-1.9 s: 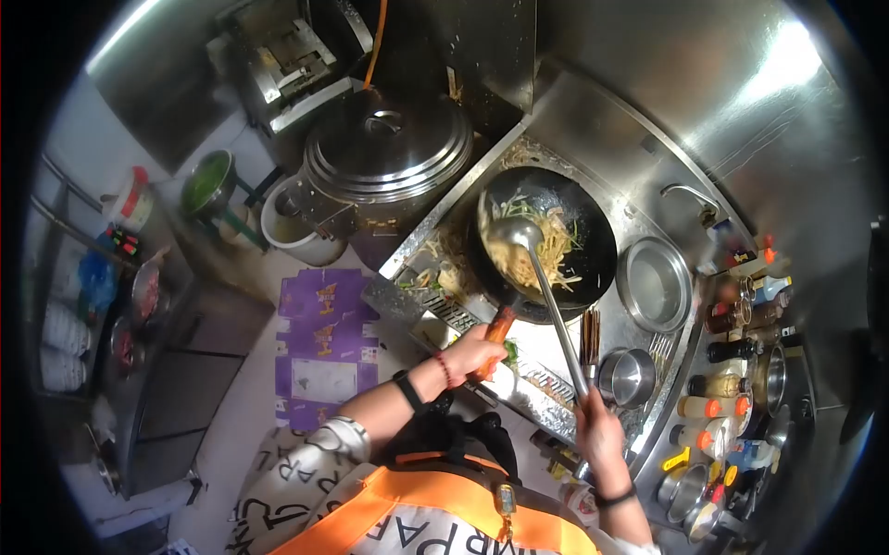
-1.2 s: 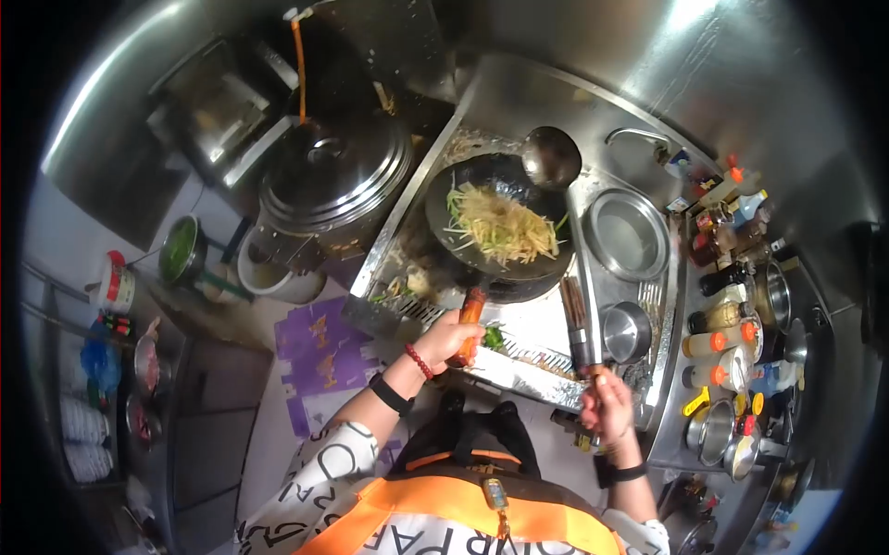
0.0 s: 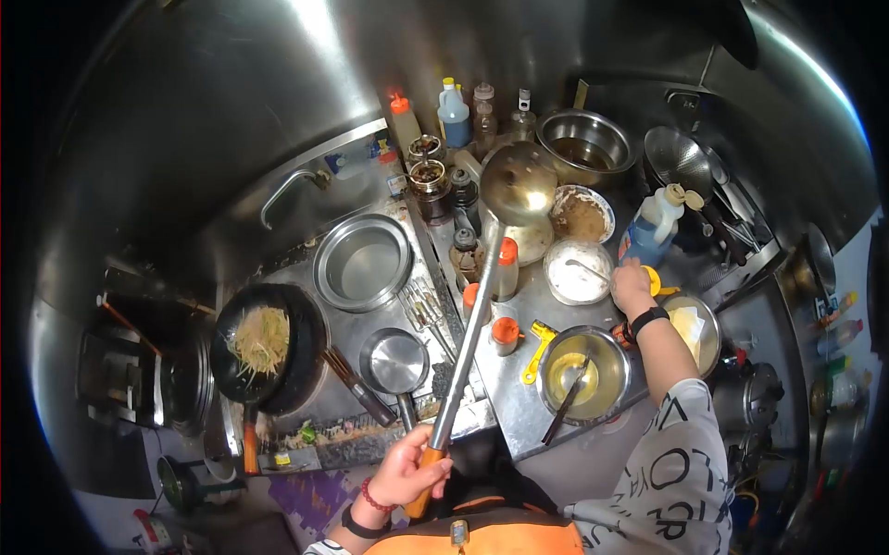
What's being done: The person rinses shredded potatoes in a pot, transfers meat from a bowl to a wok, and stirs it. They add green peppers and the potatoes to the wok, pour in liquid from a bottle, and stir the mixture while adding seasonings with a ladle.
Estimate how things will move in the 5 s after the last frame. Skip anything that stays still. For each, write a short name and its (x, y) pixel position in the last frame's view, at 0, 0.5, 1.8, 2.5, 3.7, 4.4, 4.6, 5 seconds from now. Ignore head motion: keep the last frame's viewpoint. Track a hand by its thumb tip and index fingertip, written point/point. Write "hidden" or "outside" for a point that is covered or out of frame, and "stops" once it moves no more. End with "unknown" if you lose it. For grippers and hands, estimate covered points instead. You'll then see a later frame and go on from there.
black wok with wooden handle: (256, 344) (256, 344) (256, 344) (256, 344) (256, 344) (241, 354) (248, 351) (237, 371)
long steel ladle with wooden grip: (483, 298) (522, 316) (518, 326) (507, 342) (467, 365) (254, 377) (248, 378) (293, 393)
small metal seasoning spoon: (589, 269) (593, 275) (589, 220) (586, 240) hidden hidden hidden hidden
left hand: (447, 464)/(448, 444) (493, 425)/(490, 414) (474, 423)/(481, 417) (449, 444)/(461, 438) (396, 486)/(416, 475) (244, 458)/(247, 447) (248, 447)/(255, 441) (236, 464)/(237, 467)
right hand: (619, 280)/(621, 277) (615, 280)/(612, 284) (607, 225)/(606, 227) (608, 243)/(605, 247) (636, 271)/(642, 269) (305, 432)/(304, 414) (291, 432)/(287, 415) (336, 424)/(339, 405)

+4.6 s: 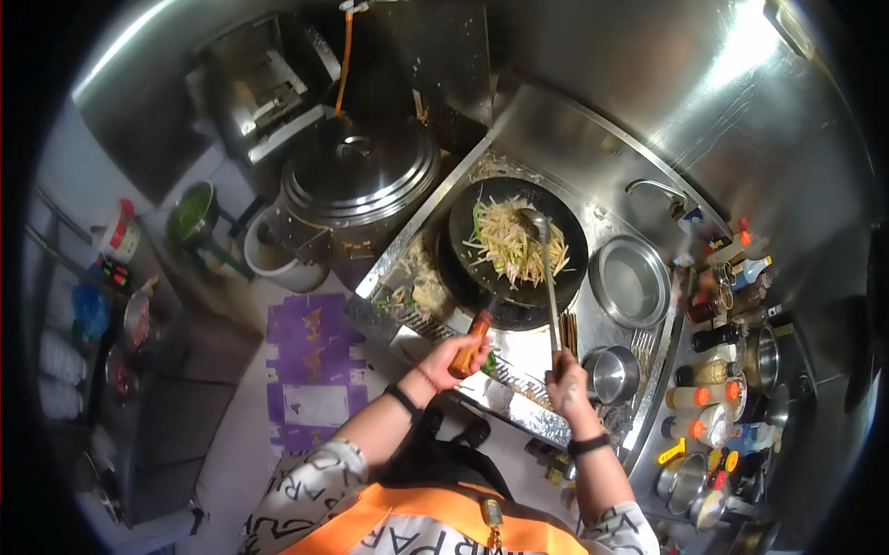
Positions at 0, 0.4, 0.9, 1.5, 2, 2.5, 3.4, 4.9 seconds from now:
black wok with wooden handle: (517, 243) (507, 253) (511, 247) (510, 253) (514, 244) (515, 244) (512, 245) (501, 256)
long steel ladle with wooden grip: (550, 289) (567, 340) (575, 305) (571, 296) (518, 277) (534, 302) (551, 301) (561, 357)
left hand: (479, 343)/(487, 343) (473, 358)/(468, 362) (486, 345)/(481, 345) (459, 370)/(456, 371) (486, 347)/(479, 344) (488, 340)/(484, 341) (494, 347)/(484, 347) (460, 363)/(455, 365)
right hand: (551, 376)/(560, 358) (616, 410)/(617, 394) (588, 376)/(582, 384) (618, 370)/(623, 354) (554, 362)/(556, 360) (562, 396)/(565, 388) (565, 357)/(566, 353) (603, 448)/(609, 426)

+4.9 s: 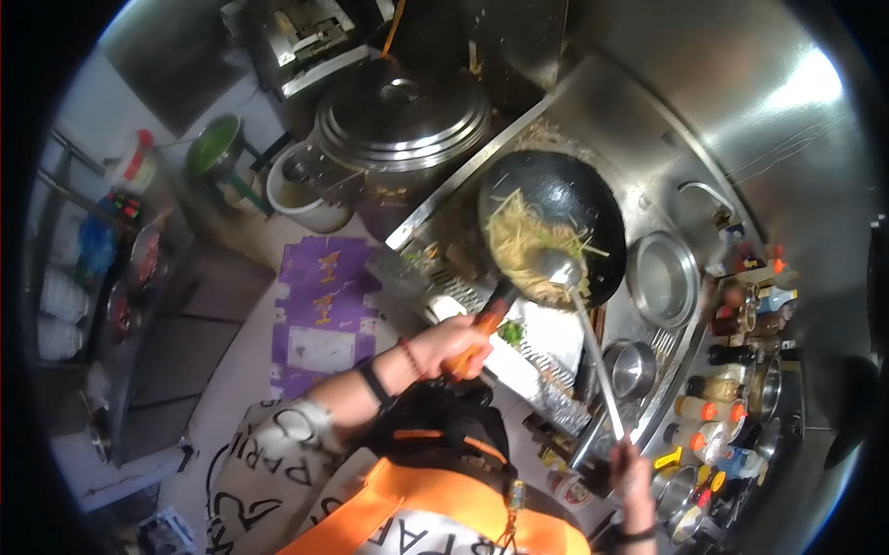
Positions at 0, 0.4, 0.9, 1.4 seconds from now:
black wok with wooden handle: (550, 229) (554, 233) (563, 215) (566, 217)
long steel ladle with wooden grip: (590, 344) (644, 289) (605, 272) (595, 269)
left hand: (500, 339)/(494, 340) (487, 353)/(483, 355) (526, 323)/(519, 322) (527, 325)/(520, 320)
right hand: (614, 445)/(624, 424) (658, 398)/(660, 379) (619, 355)/(620, 344) (608, 359)/(587, 343)

